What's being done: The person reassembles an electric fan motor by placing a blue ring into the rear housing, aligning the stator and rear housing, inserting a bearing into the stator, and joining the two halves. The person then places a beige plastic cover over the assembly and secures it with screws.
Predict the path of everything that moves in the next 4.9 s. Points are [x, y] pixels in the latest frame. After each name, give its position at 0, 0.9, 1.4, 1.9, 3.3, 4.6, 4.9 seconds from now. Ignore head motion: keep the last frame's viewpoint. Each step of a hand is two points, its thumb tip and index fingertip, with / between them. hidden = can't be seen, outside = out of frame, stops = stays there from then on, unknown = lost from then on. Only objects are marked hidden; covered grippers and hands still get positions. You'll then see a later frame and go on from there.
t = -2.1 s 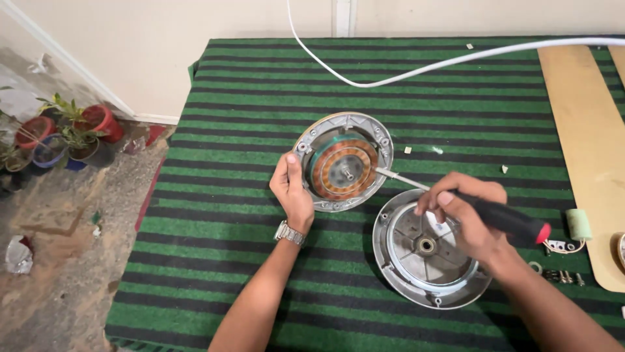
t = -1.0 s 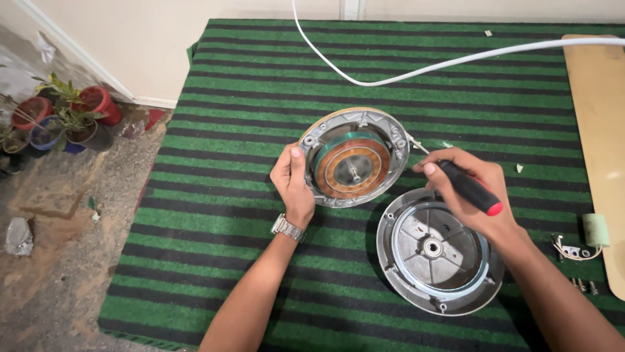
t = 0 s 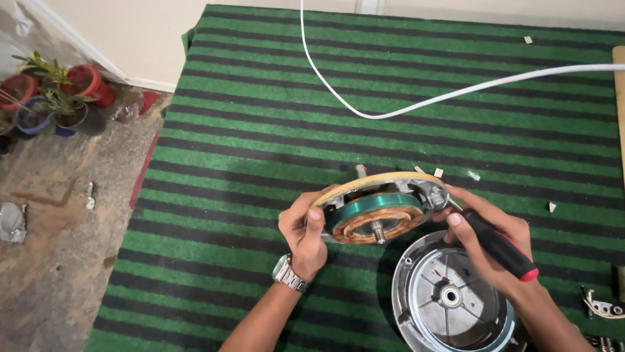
motor housing with copper-wound stator: [376, 208] [374, 217] [371, 217] [370, 220] [370, 221] [376, 226] [373, 221]
black and red screwdriver: [482, 231] [472, 240] [470, 240] [468, 240] [466, 247] [464, 230] [466, 232]
left hand: [317, 208]/[332, 188] [309, 202]/[324, 197] [306, 205]/[323, 194] [306, 203]/[321, 196] [305, 201]/[320, 197] [313, 219]/[329, 205] [307, 212]/[323, 200]
right hand: [452, 217]/[448, 186] [443, 231]/[444, 190] [438, 233]/[441, 192] [437, 232]/[438, 192] [434, 238]/[443, 192] [441, 221]/[444, 211] [436, 222]/[438, 206]

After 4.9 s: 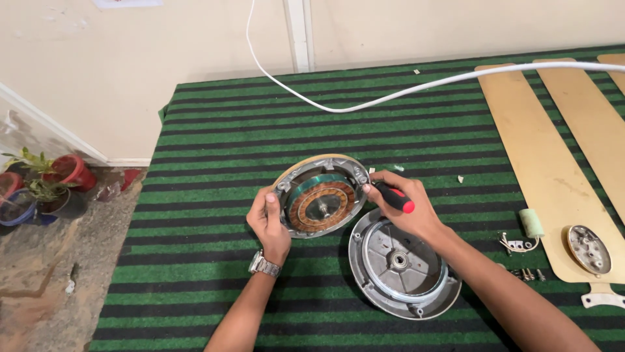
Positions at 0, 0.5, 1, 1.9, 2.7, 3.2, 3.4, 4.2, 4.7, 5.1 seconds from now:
black and red screwdriver: [389, 194] [398, 185] [385, 207] [392, 200] [396, 198] [396, 201] [397, 200] [390, 207] stops
right hand: [366, 189]/[367, 181] [377, 178]/[381, 172] [370, 200]/[376, 180] [372, 190]/[376, 183] [376, 189]/[375, 182] [377, 194]/[381, 182] [377, 191]/[380, 176] [367, 197]/[370, 183] stops

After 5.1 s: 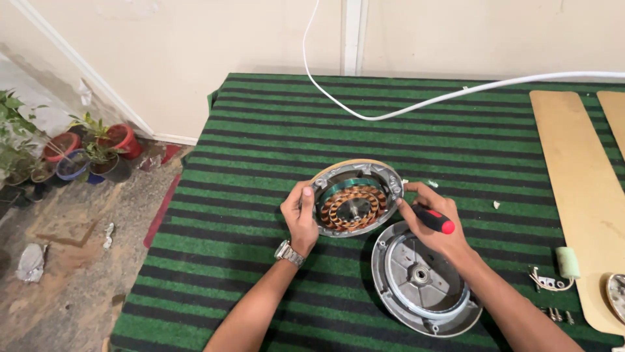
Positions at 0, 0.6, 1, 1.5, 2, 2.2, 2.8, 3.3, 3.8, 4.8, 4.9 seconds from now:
black and red screwdriver: [426, 215] [418, 206] [417, 206] [413, 209] [412, 203] [418, 199] [422, 202] [423, 200] [429, 191] [413, 184] [411, 183]
left hand: [307, 187]/[318, 185] [311, 185]/[320, 185] [308, 184]/[319, 182] [306, 182]/[317, 180] [307, 182]/[318, 182] [309, 181]/[317, 181] [305, 183]/[316, 181] [304, 181]/[315, 180] [302, 179]/[312, 180] stops
right hand: [399, 202]/[405, 188] [399, 200]/[405, 187] [397, 198]/[403, 185] [396, 199]/[403, 184] [394, 198]/[402, 184] [394, 196]/[402, 184] [395, 197]/[401, 183] [393, 196]/[401, 181] [394, 191]/[398, 175] stops

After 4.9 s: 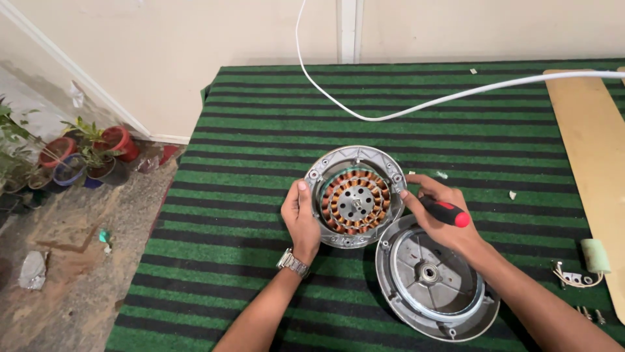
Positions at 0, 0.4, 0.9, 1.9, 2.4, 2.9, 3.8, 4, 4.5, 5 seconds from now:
motor housing with copper-wound stator: [354, 198] [355, 198] [347, 194] [352, 195] [343, 200] [337, 199] [375, 214] [369, 207] [356, 196] [358, 197]
metal housing cover with blue ring: [436, 278] [436, 278] [436, 278] [436, 278] [434, 281] [475, 249] [460, 237] [462, 229] [460, 249] [460, 249]
black and red screwdriver: [436, 208] [436, 210] [480, 186] [444, 176] stops
small metal coil spring: hidden hidden hidden hidden hidden hidden [592, 324] [592, 324] [601, 318] [610, 312]
left hand: [300, 184]/[317, 189] [302, 185]/[315, 182] [295, 182]/[308, 180] [294, 180]/[307, 175] [284, 193]/[305, 188] [284, 193]/[303, 191] [356, 216]/[348, 192] [342, 206]/[336, 187] [321, 198]/[329, 186] [321, 203]/[331, 183]
right hand: [402, 194]/[407, 177] [403, 196]/[407, 176] [443, 170]/[436, 170] [407, 198]/[396, 181] [462, 261]/[474, 241] [504, 229]/[515, 219] [514, 261]/[503, 204] [529, 248]/[508, 206] [545, 277]/[529, 262] [600, 323]/[602, 298]

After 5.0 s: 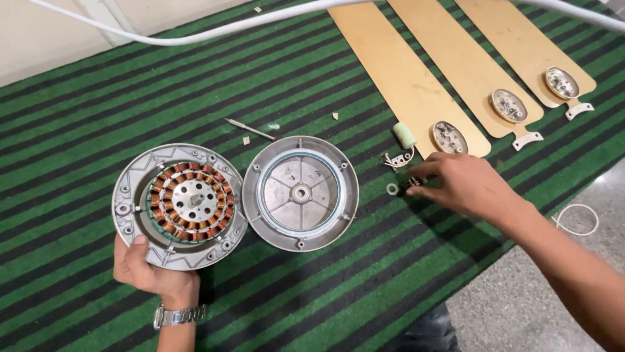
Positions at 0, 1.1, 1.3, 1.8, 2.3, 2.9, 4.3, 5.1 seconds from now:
motor housing with copper-wound stator: [183, 205] [190, 216] [181, 218] [171, 219] stops
small metal coil spring: [407, 187] [194, 216] [173, 227] [139, 228] [140, 232] [151, 229] [174, 213] [164, 223]
left hand: [137, 238]/[141, 208] [123, 249]/[145, 231] [106, 252]/[127, 231] [93, 254]/[117, 234] [91, 257]/[116, 235] [92, 255]/[119, 234] stops
right hand: [412, 194]/[408, 173] [208, 226]/[199, 206] [190, 235]/[177, 217] [161, 233]/[147, 219] [157, 240]/[149, 224] [160, 238]/[159, 224] [178, 218]/[171, 202] [165, 236]/[161, 220]

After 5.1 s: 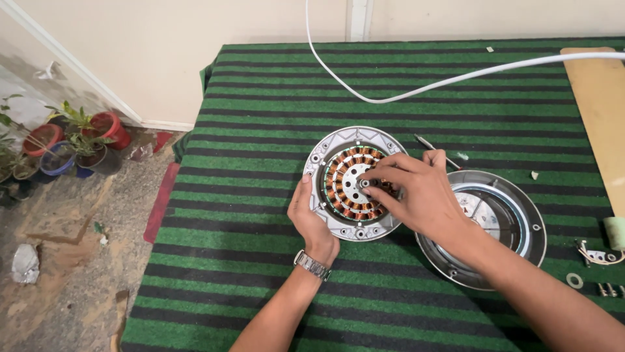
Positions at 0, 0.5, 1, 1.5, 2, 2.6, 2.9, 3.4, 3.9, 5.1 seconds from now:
small metal coil spring: [364, 184] [367, 187] [373, 195] stops
small flat washer: [574, 281] [574, 281] [574, 281] [574, 281] [575, 277] [595, 271] [488, 228] [466, 223] [460, 226] [460, 227]
left hand: [303, 178]/[321, 171] [306, 180]/[321, 173] [314, 182]/[317, 166] [458, 281]/[493, 272] [523, 320]/[559, 319] [498, 303]/[527, 300] [456, 255]/[478, 238] [459, 251]/[470, 228] [468, 251]/[457, 215] [468, 250]/[458, 222]
right hand: [367, 194]/[369, 180] [371, 199]/[371, 183] [401, 209]/[399, 184] [608, 247]/[610, 236] [602, 290]/[606, 269] [607, 278]/[619, 260] [506, 238]/[507, 214] [477, 225]/[473, 202] [485, 225]/[477, 212] [485, 226]/[477, 214]

